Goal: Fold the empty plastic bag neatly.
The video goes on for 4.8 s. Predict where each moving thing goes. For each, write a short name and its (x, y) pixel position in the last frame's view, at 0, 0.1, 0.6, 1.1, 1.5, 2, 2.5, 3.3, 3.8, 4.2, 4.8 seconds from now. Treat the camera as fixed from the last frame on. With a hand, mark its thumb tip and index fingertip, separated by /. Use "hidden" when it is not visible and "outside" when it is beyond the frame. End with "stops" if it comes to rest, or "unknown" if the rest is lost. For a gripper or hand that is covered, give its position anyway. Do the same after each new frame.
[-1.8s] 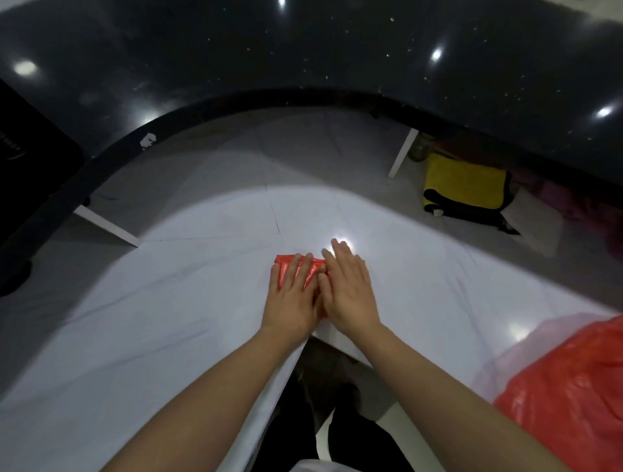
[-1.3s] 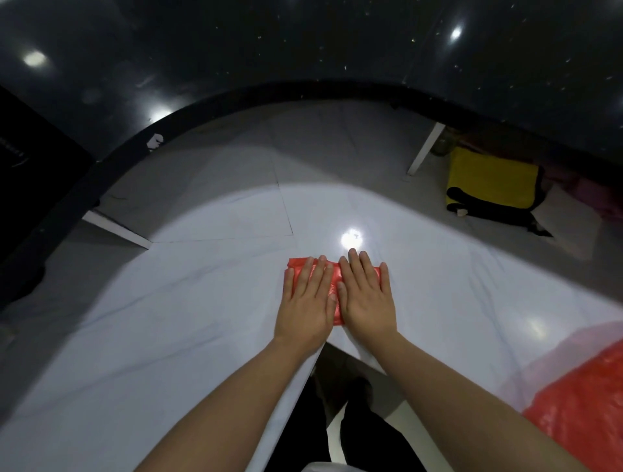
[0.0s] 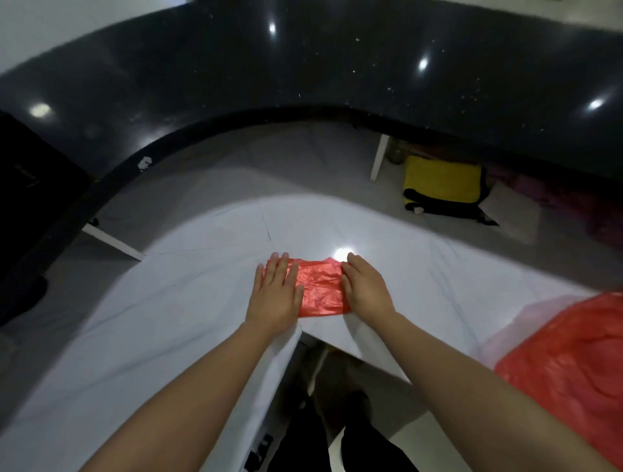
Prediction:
large red plastic bag with handles: (580, 365) (580, 365) (580, 365) (580, 365) (592, 381) (579, 376) (577, 336) (472, 284) (472, 284) (476, 286) (436, 280)
left hand: (300, 283)/(294, 261) (309, 283)/(306, 280) (412, 343)/(405, 343) (517, 427)/(489, 437) outside outside (580, 393)/(577, 394) (507, 393)/(507, 387) (423, 320)/(417, 336) (440, 327)/(435, 340) (337, 315)/(334, 329)
right hand: (343, 275)/(342, 266) (365, 277)/(362, 269) (530, 321)/(530, 335) outside outside outside outside outside outside outside outside

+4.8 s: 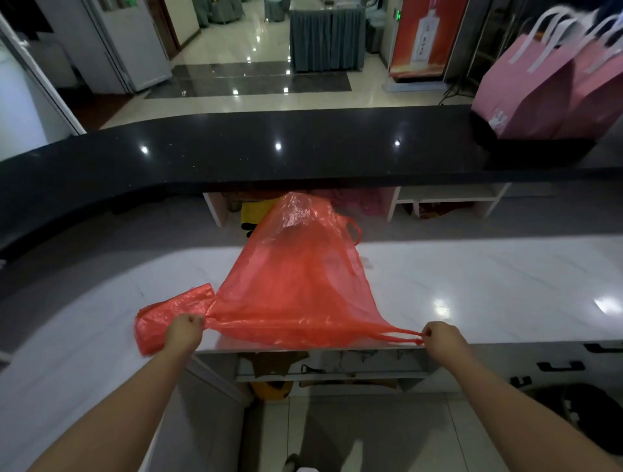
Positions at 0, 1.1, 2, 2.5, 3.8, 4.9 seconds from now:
large red plastic bag with handles: (296, 280) (290, 282) (306, 296) (310, 306) (305, 286) (341, 279)
left hand: (197, 320)/(199, 332) (240, 224)/(250, 221) (254, 241)/(257, 243) (254, 254)/(256, 250) (240, 259)/(235, 253) (307, 331)/(306, 340)
right hand: (428, 337)/(424, 338) (345, 242)/(346, 237) (370, 258)/(365, 258) (370, 256)/(366, 256) (356, 247)/(349, 241) (344, 311)/(355, 296)

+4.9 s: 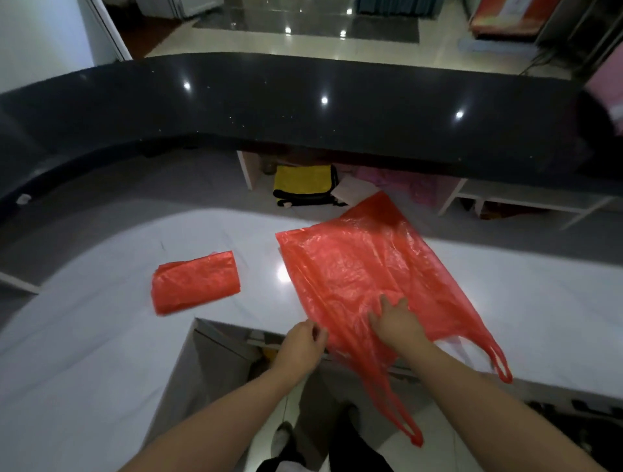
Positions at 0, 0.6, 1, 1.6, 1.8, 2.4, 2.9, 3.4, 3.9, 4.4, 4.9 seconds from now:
large red plastic bag with handles: (375, 277) (354, 294) (358, 298) (356, 303) (356, 305) (352, 306) (352, 308) (356, 307) (361, 311) (354, 313) (366, 313)
left hand: (327, 327)/(324, 336) (294, 352)/(296, 351) (324, 375)/(327, 365) (300, 401)/(299, 403) (290, 372)/(287, 372) (292, 357)/(294, 364) (294, 354)/(281, 344) (314, 356)/(288, 329) (299, 339)/(301, 344) (275, 342)/(272, 336) (305, 297)/(297, 281)
right hand: (370, 310)/(385, 295) (348, 346)/(346, 343) (325, 364)/(334, 368) (339, 349)/(331, 323) (341, 348)/(334, 334) (413, 332)/(420, 319) (420, 353)/(419, 358) (420, 348)/(427, 348) (442, 353)/(431, 360) (431, 366)/(437, 358) (407, 310)/(410, 295)

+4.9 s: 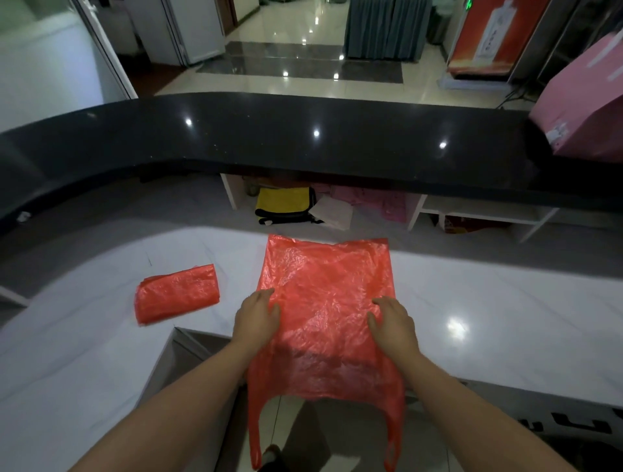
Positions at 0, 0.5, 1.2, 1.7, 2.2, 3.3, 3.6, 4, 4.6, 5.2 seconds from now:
large red plastic bag with handles: (327, 313) (317, 302) (317, 291) (317, 291) (317, 291) (317, 291) (321, 293) (323, 286) (322, 284) (328, 289)
left hand: (276, 303)/(270, 289) (310, 254)/(309, 241) (299, 262)/(295, 243) (303, 271)/(299, 253) (299, 296)/(296, 276) (276, 312)/(277, 291) (273, 308)/(271, 292) (282, 302)/(284, 286) (291, 326)/(294, 306) (293, 322)/(294, 305)
right hand: (371, 314)/(375, 301) (324, 253)/(331, 239) (346, 267)/(356, 250) (330, 272)/(339, 256) (343, 299)/(352, 280) (359, 326)/(369, 304) (370, 331)/(375, 313) (371, 319)/(377, 305) (336, 335)/(342, 312) (398, 334)/(401, 325)

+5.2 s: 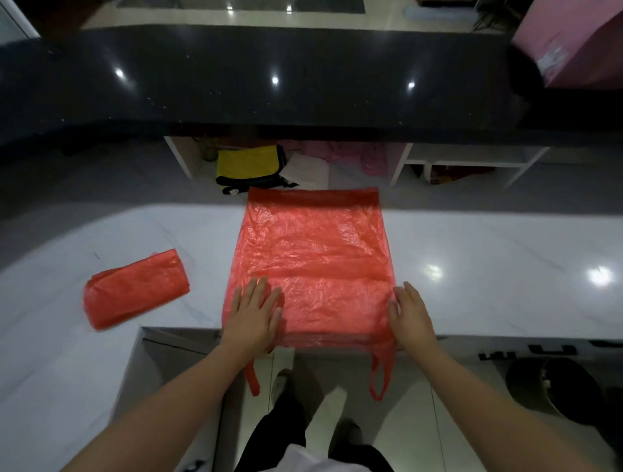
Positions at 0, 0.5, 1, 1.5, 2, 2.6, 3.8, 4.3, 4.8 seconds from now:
large red plastic bag with handles: (313, 265) (327, 284) (423, 291) (411, 290) (401, 265) (340, 257) (364, 266) (362, 259) (364, 266)
left hand: (277, 305)/(276, 284) (311, 338)/(308, 315) (355, 324)/(353, 299) (339, 299)/(336, 292) (342, 253)/(348, 234) (318, 314)/(318, 298) (304, 329)/(308, 290) (308, 310)/(308, 285) (319, 345)/(319, 303)
right hand: (391, 300)/(392, 290) (390, 310)/(386, 315) (480, 329)/(469, 328) (475, 331)/(469, 330) (432, 322)/(429, 327) (370, 304)/(374, 330) (368, 327)/(375, 297) (360, 310)/(363, 285) (378, 347)/(385, 304)

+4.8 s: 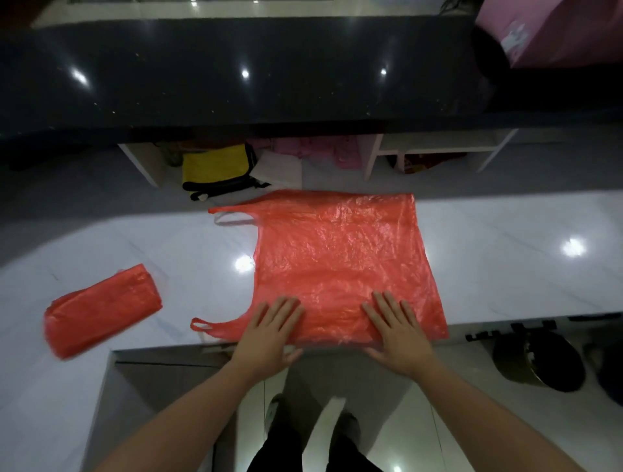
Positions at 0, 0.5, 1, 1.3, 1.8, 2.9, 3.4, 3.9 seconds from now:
large red plastic bag with handles: (341, 266) (305, 269) (291, 275) (292, 275) (311, 264) (296, 249) (316, 269) (330, 270)
left hand: (303, 350)/(300, 306) (240, 322)/(252, 292) (312, 349)/(331, 316) (296, 358)/(311, 338) (340, 248)/(337, 244) (342, 230)/(347, 224) (342, 238)/(333, 231) (302, 250)/(294, 243)
right hand: (362, 345)/(367, 301) (403, 348)/(391, 325) (378, 348)/(361, 316) (368, 304)/(360, 281) (386, 287)/(371, 289) (375, 246)/(382, 251) (395, 231)/(392, 238) (403, 225)/(400, 226)

